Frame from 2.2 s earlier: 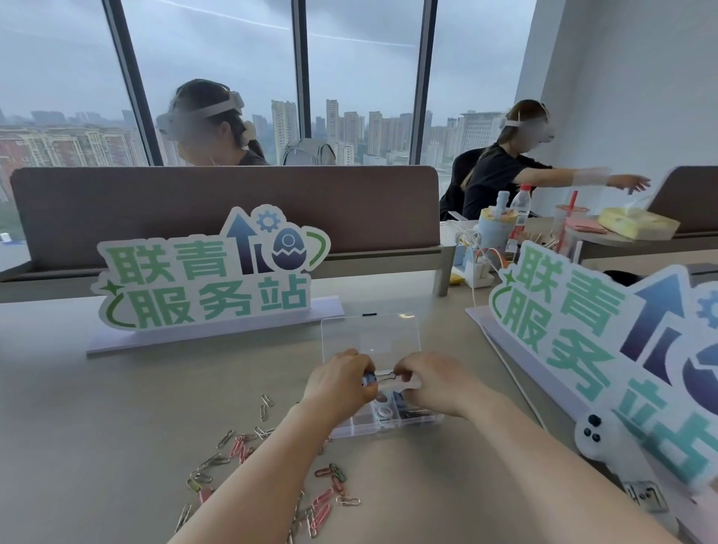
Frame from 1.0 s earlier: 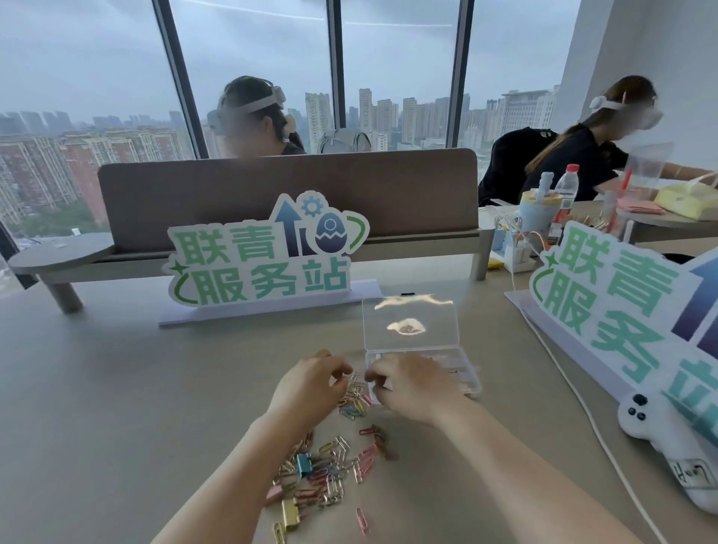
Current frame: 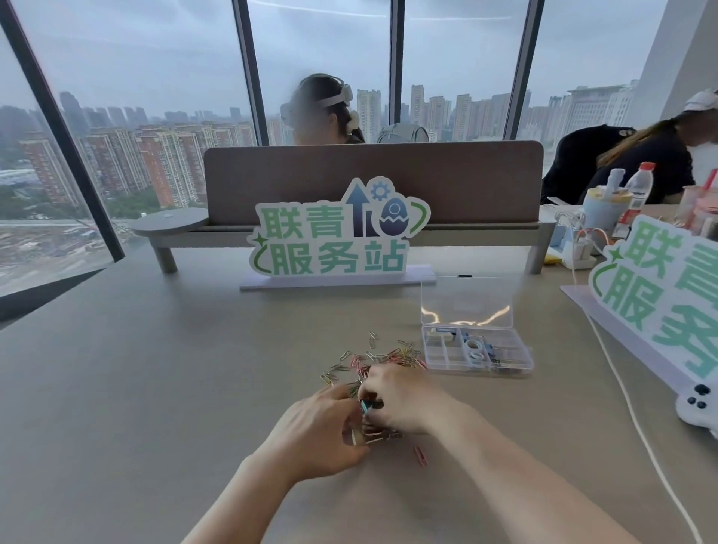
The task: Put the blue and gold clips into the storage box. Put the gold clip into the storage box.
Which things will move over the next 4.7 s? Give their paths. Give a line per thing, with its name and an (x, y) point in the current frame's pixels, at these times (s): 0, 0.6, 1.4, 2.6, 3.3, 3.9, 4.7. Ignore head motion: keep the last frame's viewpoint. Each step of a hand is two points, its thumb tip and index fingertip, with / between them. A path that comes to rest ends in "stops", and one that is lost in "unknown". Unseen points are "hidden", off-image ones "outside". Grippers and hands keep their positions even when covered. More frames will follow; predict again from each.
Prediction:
teal binder clip: (366, 406) (417, 355) (498, 336) (490, 345) stops
gold binder clip: (366, 421) (374, 399) (460, 335) (474, 334) hidden hidden hidden
left hand: (364, 442)/(353, 428) (389, 400)/(380, 386) (470, 334)/(462, 327) (479, 328)/(473, 319) (390, 340)/(399, 337) (313, 384)/(324, 376) (346, 382)/(339, 379)
right hand: (366, 408)/(362, 397) (411, 359)/(409, 350) (494, 335)/(493, 329) (494, 339)/(486, 329) (411, 363)/(408, 360) (332, 414)/(341, 400) (360, 404)/(368, 396)

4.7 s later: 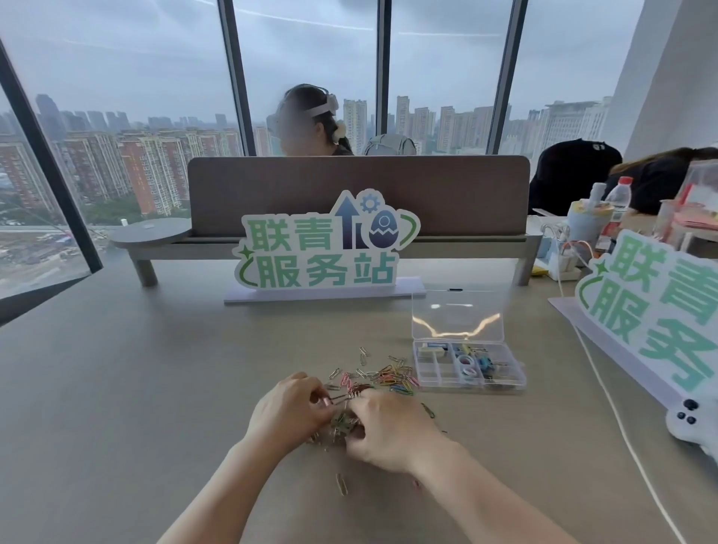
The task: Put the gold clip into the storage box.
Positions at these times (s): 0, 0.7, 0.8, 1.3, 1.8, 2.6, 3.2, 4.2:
pink binder clip: (326, 402) (428, 354) (441, 350) (465, 343) (473, 344) (470, 344) hidden hidden
bunch of colored paper clips: (365, 404) (365, 404) (365, 404) (365, 404) (365, 404) (365, 404) (365, 404) (373, 420)
left hand: (336, 404)/(328, 400) (436, 355)/(429, 354) (450, 350)/(444, 348) (473, 344)/(467, 341) (482, 342)/(476, 340) (473, 337)/(473, 333) (405, 369)/(412, 367) (371, 403)/(364, 377)
right hand: (352, 428)/(359, 419) (507, 357)/(506, 357) (510, 357)/(508, 355) (511, 355)/(502, 352) (506, 354)/(499, 348) (505, 348)/(490, 345) (434, 382)/(422, 381) (389, 402)/(382, 374)

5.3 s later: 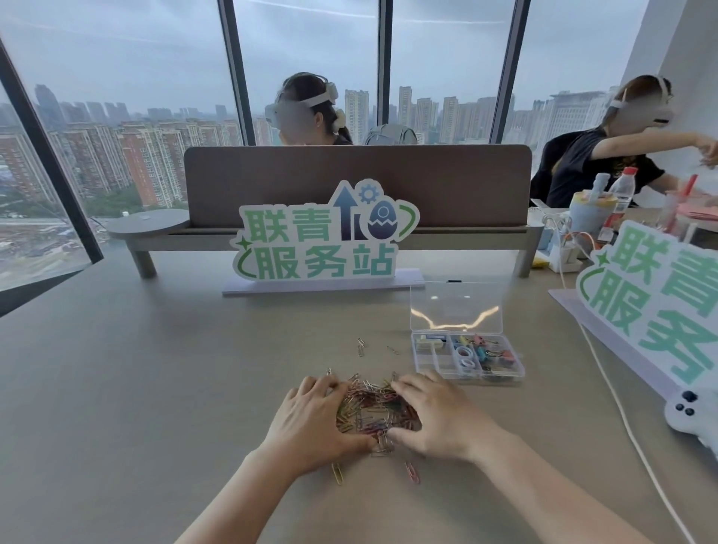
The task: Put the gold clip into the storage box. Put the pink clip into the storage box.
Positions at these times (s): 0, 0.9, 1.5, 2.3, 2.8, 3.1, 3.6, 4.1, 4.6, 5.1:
bunch of colored paper clips: (370, 411) (378, 399) (391, 356) (431, 340) (442, 343) (444, 347) (432, 357) (426, 361) (384, 421) (377, 411)
left hand: (379, 439)/(351, 374) (363, 395)/(366, 402) (391, 354)/(397, 352) (425, 331)/(430, 330) (434, 342)/(440, 339) (438, 347)/(446, 338) (423, 355)/(429, 346) (416, 357)/(424, 352) (381, 365)/(386, 355) (365, 391)/(355, 359)
right hand: (388, 429)/(391, 374) (390, 388)/(387, 392) (449, 353)/(444, 358) (447, 352)/(438, 353) (459, 349)/(444, 343) (457, 350)/(442, 342) (445, 353)/(429, 351) (441, 353)/(432, 355) (417, 367)/(402, 367) (382, 368)/(367, 344)

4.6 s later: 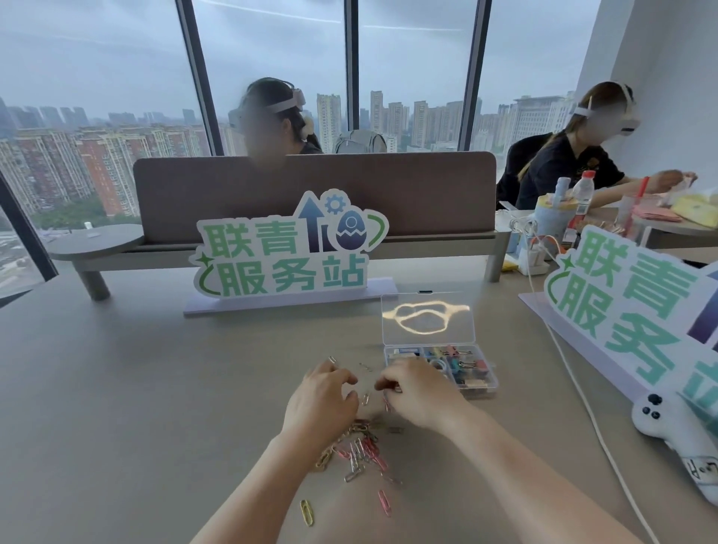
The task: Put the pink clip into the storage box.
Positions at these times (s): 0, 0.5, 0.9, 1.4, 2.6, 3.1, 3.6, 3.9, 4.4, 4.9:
bunch of colored paper clips: (357, 446) (349, 436) (348, 429) (340, 434) (336, 444) (349, 433) (355, 423) (350, 423) (346, 427) (368, 372)
left hand: (353, 386)/(357, 374) (335, 416)/(326, 380) (329, 418)/(329, 384) (323, 428)/(334, 383) (309, 477)/(325, 403) (344, 441)/(343, 388) (344, 431)/(351, 418) (345, 431)/(342, 425) (334, 429)/(340, 429) (360, 383)/(360, 380)
right hand: (389, 386)/(375, 386) (353, 389)/(338, 363) (332, 370)/(327, 353) (347, 409)/(335, 386) (352, 491)/(353, 406) (344, 476)/(359, 396) (358, 423)/(362, 416) (361, 426)/(358, 424) (363, 427)/(362, 430) (388, 376)/(390, 386)

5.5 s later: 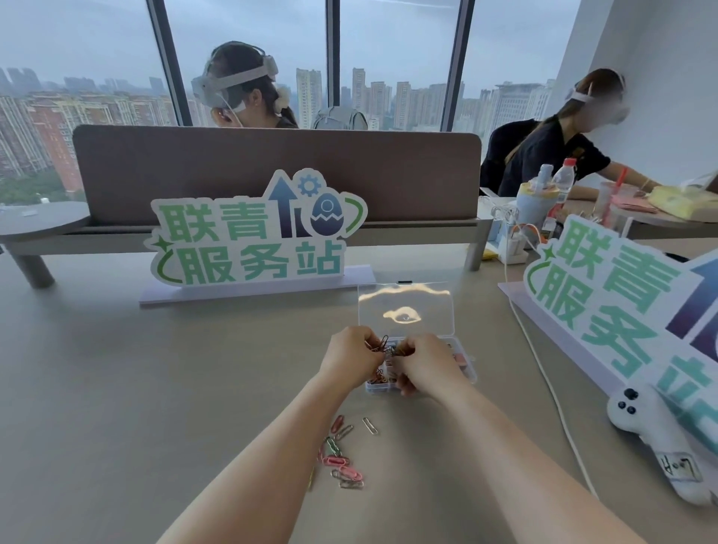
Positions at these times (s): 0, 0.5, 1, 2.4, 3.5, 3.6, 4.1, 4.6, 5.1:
bunch of colored paper clips: (386, 352) (392, 365) (383, 370) (310, 446) (294, 465) (296, 459) (308, 439) (310, 424) (310, 434)
left hand: (376, 352)/(380, 353) (375, 363)/(387, 363) (364, 365)/(383, 363) (286, 438)/(302, 402) (304, 515)/(286, 428) (308, 498)/(291, 426) (312, 462)/(297, 418) (303, 429)/(307, 423) (302, 441)/(294, 441)
right hand: (401, 367)/(397, 370) (416, 357)/(403, 366) (398, 366)/(387, 371) (325, 438)/(328, 394) (295, 489)/(314, 408) (293, 475)/(312, 406) (316, 462)/(325, 411) (328, 428)/(320, 425) (336, 445)/(319, 453)

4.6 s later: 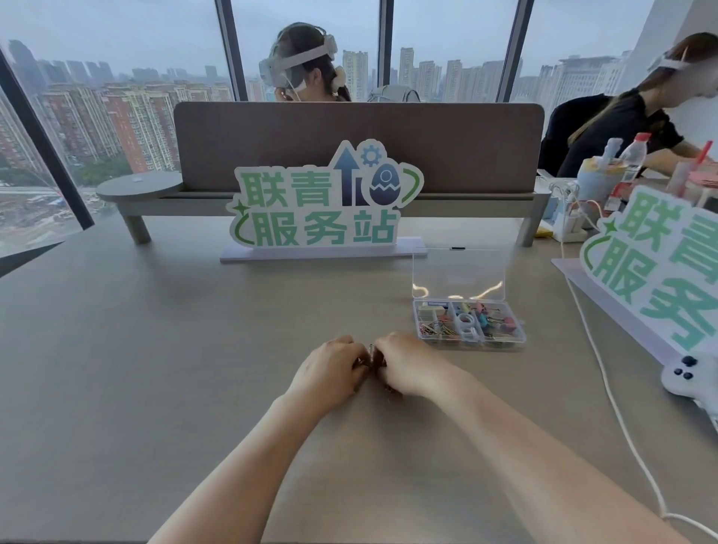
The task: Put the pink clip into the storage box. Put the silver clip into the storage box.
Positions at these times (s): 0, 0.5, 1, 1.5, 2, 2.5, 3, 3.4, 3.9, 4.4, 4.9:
bunch of colored paper clips: (370, 361) (371, 369) (397, 326) (437, 299) (436, 312) (437, 320) (368, 393) (360, 392) (372, 389) (373, 382) (378, 391)
left hand: (365, 364)/(367, 361) (364, 373)/(357, 373) (389, 329)/(384, 331) (428, 299)/(425, 301) (434, 308)/(431, 304) (416, 305)/(432, 299) (369, 319)/(392, 317) (340, 357)/(351, 350) (362, 409)/(365, 383) (372, 393)/(368, 377) (364, 393)/(367, 390)
right hand: (386, 366)/(379, 364) (394, 379)/(379, 383) (430, 326)/(425, 325) (451, 307)/(446, 304) (442, 311)/(440, 309) (457, 309)/(439, 305) (415, 333)/(393, 333) (373, 364)/(356, 343) (388, 397)/(370, 371) (383, 380)/(379, 378) (384, 380)/(387, 379)

